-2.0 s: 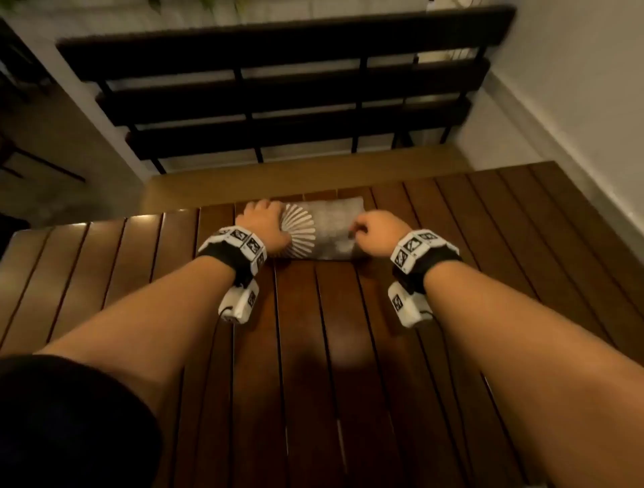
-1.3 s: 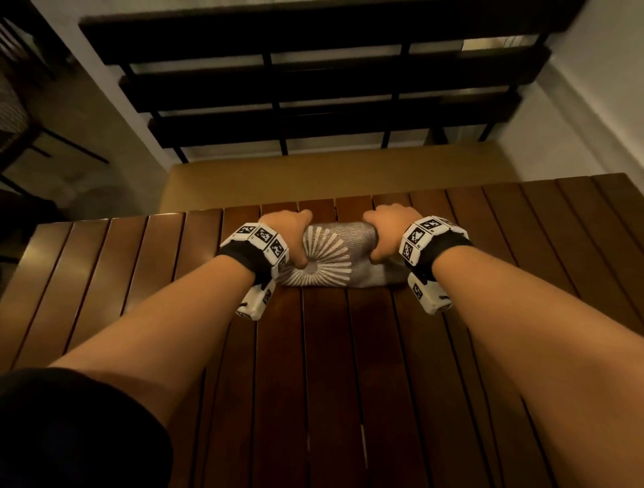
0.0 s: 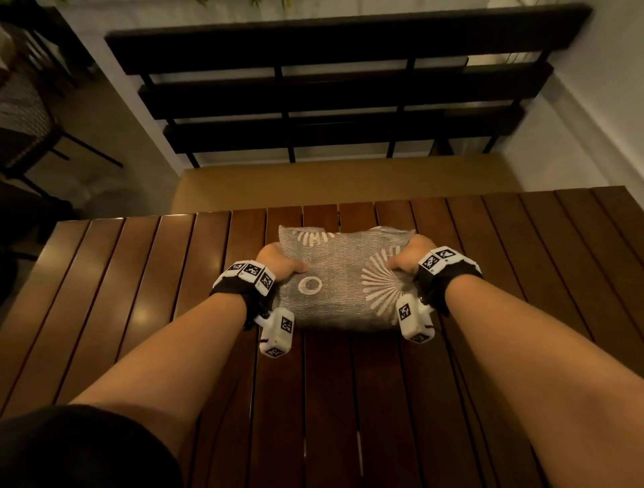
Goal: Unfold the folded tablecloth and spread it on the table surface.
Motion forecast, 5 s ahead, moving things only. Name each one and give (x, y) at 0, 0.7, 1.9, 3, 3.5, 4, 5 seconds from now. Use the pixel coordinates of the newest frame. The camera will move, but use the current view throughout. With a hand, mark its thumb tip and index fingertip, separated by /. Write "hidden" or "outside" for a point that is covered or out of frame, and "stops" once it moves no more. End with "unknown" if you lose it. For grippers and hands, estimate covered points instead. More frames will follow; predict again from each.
grey sunburst-patterned tablecloth: (342, 279) (350, 285) (377, 329) (377, 334) (360, 356) (344, 338) (353, 340)
left hand: (308, 268)/(299, 260) (296, 328)/(301, 301) (368, 407)/(356, 333) (357, 409)/(362, 340) (282, 376)/(288, 366) (298, 347)/(282, 321) (356, 327)/(355, 288)
right hand: (390, 267)/(403, 263) (421, 316)/(401, 303) (413, 354)/(404, 305) (338, 283)/(354, 226) (277, 252)/(288, 206) (338, 285)/(340, 289) (367, 342)/(385, 308)

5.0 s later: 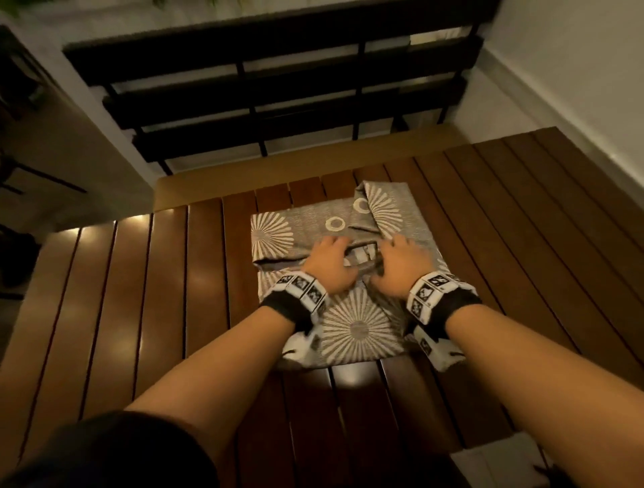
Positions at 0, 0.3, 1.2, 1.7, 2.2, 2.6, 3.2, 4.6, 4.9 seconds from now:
grey sunburst-patterned tablecloth: (357, 280) (378, 273) (380, 289) (399, 279) (377, 256) (372, 242) (369, 248) (397, 326) (394, 328)
left hand: (358, 266)/(351, 236) (396, 204)/(351, 209) (422, 199)/(414, 207) (441, 249)/(409, 220) (391, 278)/(356, 233) (356, 269)/(333, 231) (333, 277)/(317, 270) (384, 448)/(376, 381) (385, 386)/(370, 336)
right hand: (369, 277)/(379, 248) (390, 328)/(408, 264) (439, 283)/(424, 256) (482, 269)/(478, 235) (434, 292)/(424, 235) (427, 278)/(408, 213) (427, 274)/(409, 245) (443, 416)/(427, 365) (426, 360)/(418, 325)

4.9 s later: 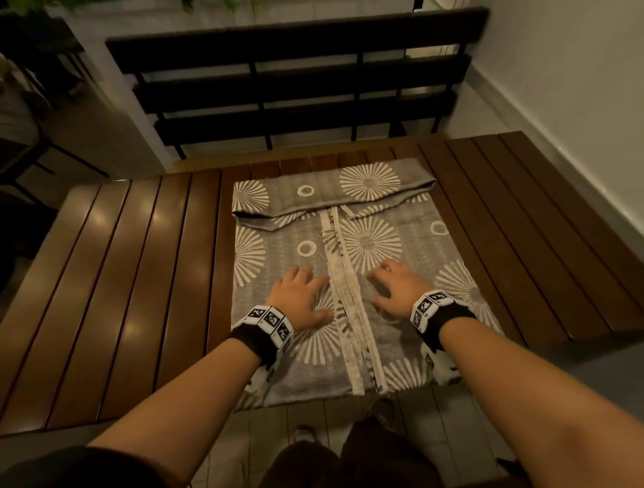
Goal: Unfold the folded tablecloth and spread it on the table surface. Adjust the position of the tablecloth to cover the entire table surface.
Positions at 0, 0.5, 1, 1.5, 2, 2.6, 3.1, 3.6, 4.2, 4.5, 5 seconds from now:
grey sunburst-patterned tablecloth: (347, 272) (347, 287) (348, 258) (346, 233) (341, 229) (332, 240) (321, 246) (324, 249) (334, 253) (335, 258) (381, 244)
left hand: (333, 314)/(327, 277) (328, 286)/(319, 267) (273, 198)/(259, 211) (282, 193)/(280, 198) (297, 189)/(284, 189) (329, 256)/(315, 218) (357, 270)/(342, 275) (342, 269)/(333, 269) (376, 279)/(355, 279) (377, 273)/(365, 260) (552, 240)/(511, 204)
right hand: (371, 299)/(370, 275) (374, 282)/(377, 283) (403, 178)/(425, 172) (403, 174)/(404, 178) (388, 178)/(384, 178) (338, 238)/(341, 202) (311, 213)/(322, 204) (338, 194)/(338, 183) (338, 210)/(342, 196) (349, 202)/(347, 201) (458, 159)/(456, 158)

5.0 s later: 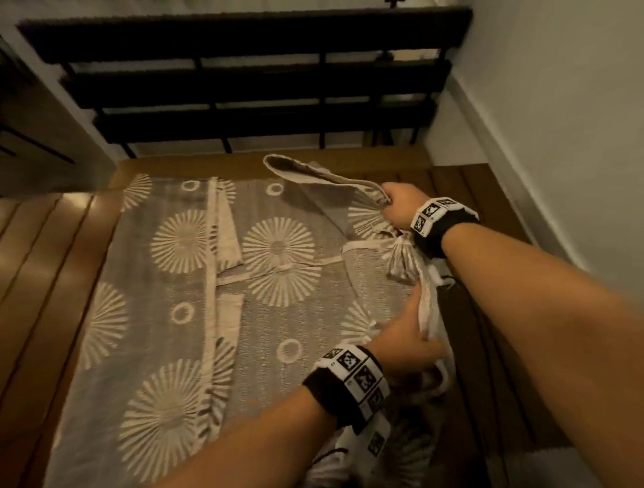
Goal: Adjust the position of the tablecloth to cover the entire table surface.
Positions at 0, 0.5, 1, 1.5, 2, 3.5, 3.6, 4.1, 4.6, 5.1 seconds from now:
grey sunburst-patterned tablecloth: (267, 317) (307, 309) (305, 286) (341, 279) (307, 261) (304, 322) (297, 329) (273, 324) (223, 315) (228, 302)
left hand: (457, 348)/(426, 283) (407, 322)/(409, 295) (396, 314)/(391, 279) (384, 258)/(382, 217) (382, 259)/(383, 220) (285, 376)/(259, 316) (275, 387)/(258, 324) (223, 362)/(232, 339) outside/(37, 363) (124, 304)/(127, 288)
right hand: (384, 208)/(380, 208) (448, 254)/(444, 255) (428, 291)/(423, 261) (408, 239)/(398, 234) (419, 180)/(425, 149) (314, 278)/(312, 272) (288, 269)/(283, 262) (228, 265)/(241, 251) (22, 277)/(23, 259) (175, 305)/(188, 266)

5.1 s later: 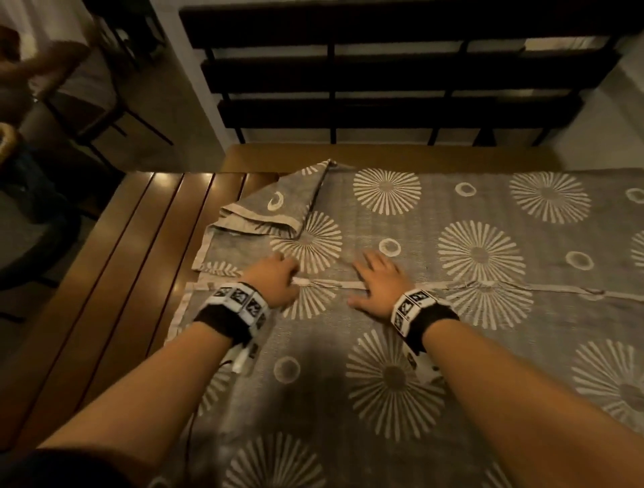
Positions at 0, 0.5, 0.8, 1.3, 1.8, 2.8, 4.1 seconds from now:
grey sunburst-patterned tablecloth: (397, 302) (384, 296) (369, 290) (370, 297) (386, 317) (420, 321) (417, 326)
left hand: (296, 289)/(293, 273) (286, 225)/(282, 221) (236, 158)/(216, 138) (280, 244)/(274, 211) (309, 318)/(312, 259) (450, 351)/(409, 346) (417, 340)/(392, 278)
right hand: (345, 297)/(351, 258) (346, 302)/(355, 258) (348, 303)/(352, 252) (343, 297)/(348, 254) (378, 295)/(402, 257) (426, 318)/(411, 252) (436, 303)/(438, 262)

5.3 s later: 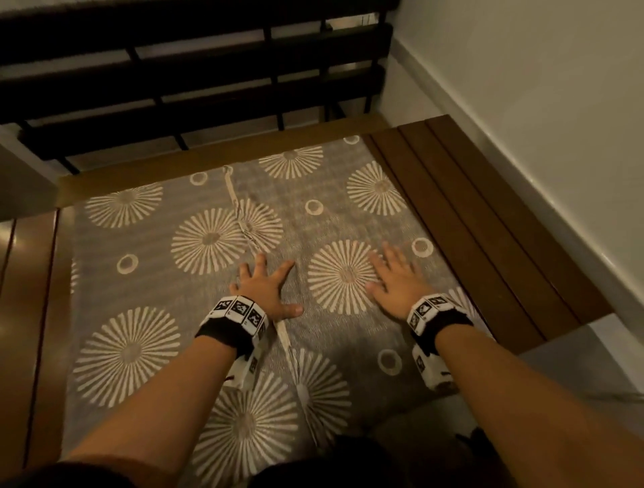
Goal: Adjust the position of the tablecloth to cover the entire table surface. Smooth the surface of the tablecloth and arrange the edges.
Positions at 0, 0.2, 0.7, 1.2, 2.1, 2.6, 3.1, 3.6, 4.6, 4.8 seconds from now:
grey sunburst-patterned tablecloth: (277, 297) (270, 296) (268, 281) (261, 265) (241, 305) (245, 308) (257, 300) (330, 262) (319, 279) (291, 293)
left hand: (302, 310)/(291, 259) (303, 314)/(288, 264) (217, 234)/(202, 214) (223, 242)/(207, 218) (230, 246)/(212, 226) (228, 231)/(242, 209) (252, 225)/(245, 220) (353, 182)/(354, 175) (294, 278)/(280, 269) (280, 321)/(257, 293)
right hand: (368, 281)/(374, 251) (381, 278)/(396, 250) (276, 226)/(280, 210) (324, 169)/(336, 153) (237, 318)/(250, 266) (270, 347)/(258, 324) (310, 374)/(331, 363) (442, 305)/(457, 308) (356, 242)/(350, 241) (300, 240)/(296, 242)

